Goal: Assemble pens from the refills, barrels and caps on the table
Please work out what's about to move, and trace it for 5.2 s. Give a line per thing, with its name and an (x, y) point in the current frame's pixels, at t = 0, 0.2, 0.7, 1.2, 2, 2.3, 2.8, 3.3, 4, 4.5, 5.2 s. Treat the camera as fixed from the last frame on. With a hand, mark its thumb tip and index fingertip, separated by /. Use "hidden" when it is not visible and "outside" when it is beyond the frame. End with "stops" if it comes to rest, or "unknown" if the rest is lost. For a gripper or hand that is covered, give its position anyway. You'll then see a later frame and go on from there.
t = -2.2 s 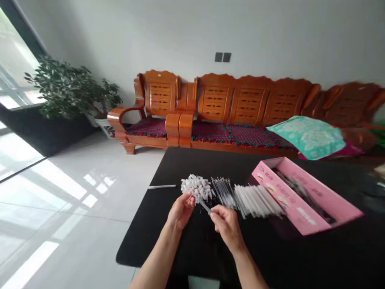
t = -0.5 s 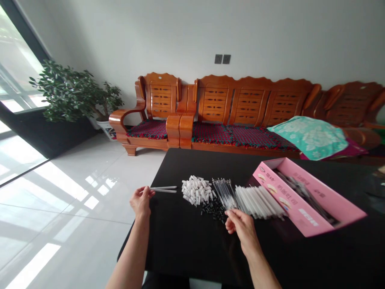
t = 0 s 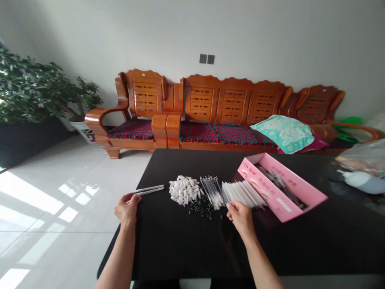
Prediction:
translucent pen barrel: hidden hidden hidden hidden (227, 193) (224, 200) (225, 201) (224, 197) (219, 174) (215, 177) (207, 187)
thin pen refill: hidden hidden hidden hidden hidden hidden hidden (202, 178) (202, 193) (203, 192) hidden
left hand: (137, 195)/(134, 196) (137, 195)/(133, 194) (147, 196)/(145, 191) (165, 200)/(167, 196) (167, 200)/(170, 197) (189, 195)/(190, 196) (206, 185)/(203, 185) (202, 182)/(202, 183) (200, 198)/(199, 200) (200, 195)/(200, 200) (182, 182)/(186, 176)
right hand: (228, 203)/(226, 208) (242, 198)/(240, 199) (241, 198)/(242, 198) (238, 196)/(239, 198) (227, 194)/(227, 199) (224, 199)/(226, 207) (225, 200)/(225, 207) (223, 197)/(223, 203) (216, 177)/(218, 177) (212, 180)/(213, 181) (204, 190)/(205, 191)

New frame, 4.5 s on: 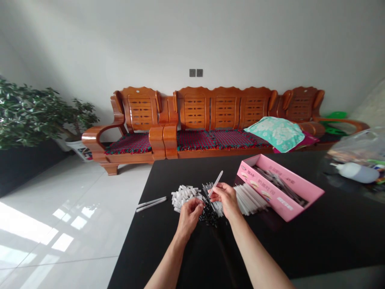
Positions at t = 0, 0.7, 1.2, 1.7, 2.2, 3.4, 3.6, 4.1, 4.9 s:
translucent pen barrel: (216, 183) (209, 194) (223, 196) (216, 196) (213, 195) (215, 194) (215, 194) (214, 197) (213, 199)
left hand: (203, 203)/(203, 208) (184, 191)/(188, 185) (196, 222)/(196, 223) (198, 207)/(198, 205) (199, 209)/(199, 207) (202, 206)/(201, 207) stops
right hand: (213, 187)/(214, 187) (207, 197)/(208, 198) (221, 198)/(222, 199) (215, 198)/(215, 198) (211, 197)/(212, 197) (209, 197)/(213, 197) (209, 198)/(213, 198) (209, 198)/(211, 200) (209, 199)/(211, 201)

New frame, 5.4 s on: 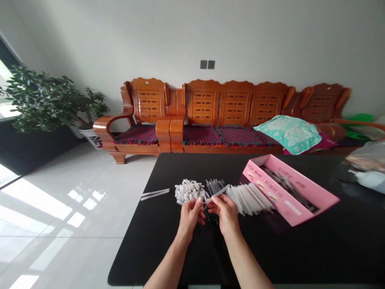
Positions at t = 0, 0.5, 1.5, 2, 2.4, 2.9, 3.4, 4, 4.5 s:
translucent pen barrel: (218, 194) (217, 195) (216, 196) (223, 197) (219, 201) (212, 203) (203, 208) (201, 207) (200, 208)
white pen cap: hidden hidden hidden hidden (178, 202) (176, 198) (184, 191) (191, 195) (191, 199)
left hand: (204, 200)/(204, 206) (204, 200)/(205, 211) (205, 202)/(204, 207) (178, 193)/(178, 191) (180, 204)/(181, 201) (179, 198)/(178, 197) (185, 193)/(187, 192) (191, 192)/(193, 190) (190, 196)/(192, 194)
right hand: (212, 196)/(214, 198) (211, 196)/(213, 198) (211, 197)/(212, 199) (219, 197)/(220, 200) (216, 201)/(216, 203) (211, 203)/(209, 207) (205, 210)/(203, 217) (202, 209)/(203, 217) (201, 207)/(200, 215)

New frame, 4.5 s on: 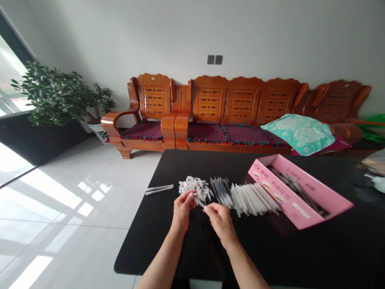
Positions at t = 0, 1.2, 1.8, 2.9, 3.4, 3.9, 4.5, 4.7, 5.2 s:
translucent pen barrel: (203, 206) (164, 193) (164, 190) (159, 192) stops
left hand: (194, 193)/(196, 191) (164, 192)/(167, 188) (165, 190)/(167, 185) (222, 192)/(226, 194) (223, 197)/(223, 200) (223, 198)/(222, 200) (219, 187)/(212, 186) (217, 189)/(212, 186) (214, 187)/(212, 188)
right hand: (205, 205)/(204, 213) (223, 207)/(221, 212) (244, 205)/(247, 207) (244, 201)/(245, 208) (242, 200)/(243, 201) (242, 199)/(243, 201) (243, 200)/(244, 202) stops

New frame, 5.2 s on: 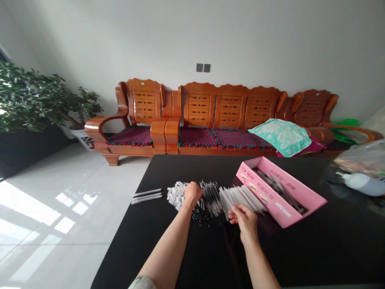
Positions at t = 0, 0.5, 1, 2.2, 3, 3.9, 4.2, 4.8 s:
translucent pen barrel: (230, 208) (224, 198) (216, 188) (206, 197) (226, 197) (209, 200) stops
thin pen refill: (203, 185) (198, 201) (190, 207) (194, 208) hidden hidden hidden hidden
left hand: (202, 191)/(201, 192) (196, 198)/(199, 201) (188, 205)/(190, 208) (194, 208)/(195, 204) (183, 210)/(185, 209) (190, 204)/(192, 202) (192, 207)/(193, 206) (194, 208)/(193, 207)
right hand: (231, 204)/(233, 206) (236, 197)/(237, 199) (221, 200)/(222, 198) (201, 203)/(201, 201) (223, 201)/(225, 200) (207, 204)/(208, 200) (206, 203)/(208, 202) (204, 202)/(208, 201)

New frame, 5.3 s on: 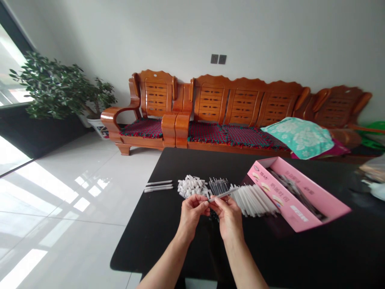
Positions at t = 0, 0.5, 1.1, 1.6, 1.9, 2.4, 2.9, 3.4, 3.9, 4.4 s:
left hand: (210, 201)/(208, 201) (208, 200)/(208, 200) (209, 198)/(208, 204) (207, 197)/(210, 209) (210, 197)/(208, 203) (207, 195)/(210, 208) (209, 199)/(209, 210) (208, 205)/(206, 207) (188, 195)/(187, 194) (190, 194)/(188, 190)
right hand: (215, 197)/(219, 197) (217, 197)/(221, 198) (216, 198)/(219, 199) (216, 198)/(219, 198) (215, 196)/(219, 197) (213, 195)/(216, 195) (213, 196)/(216, 196) (218, 197)/(220, 196) (228, 201)/(228, 201) (226, 202)/(225, 202)

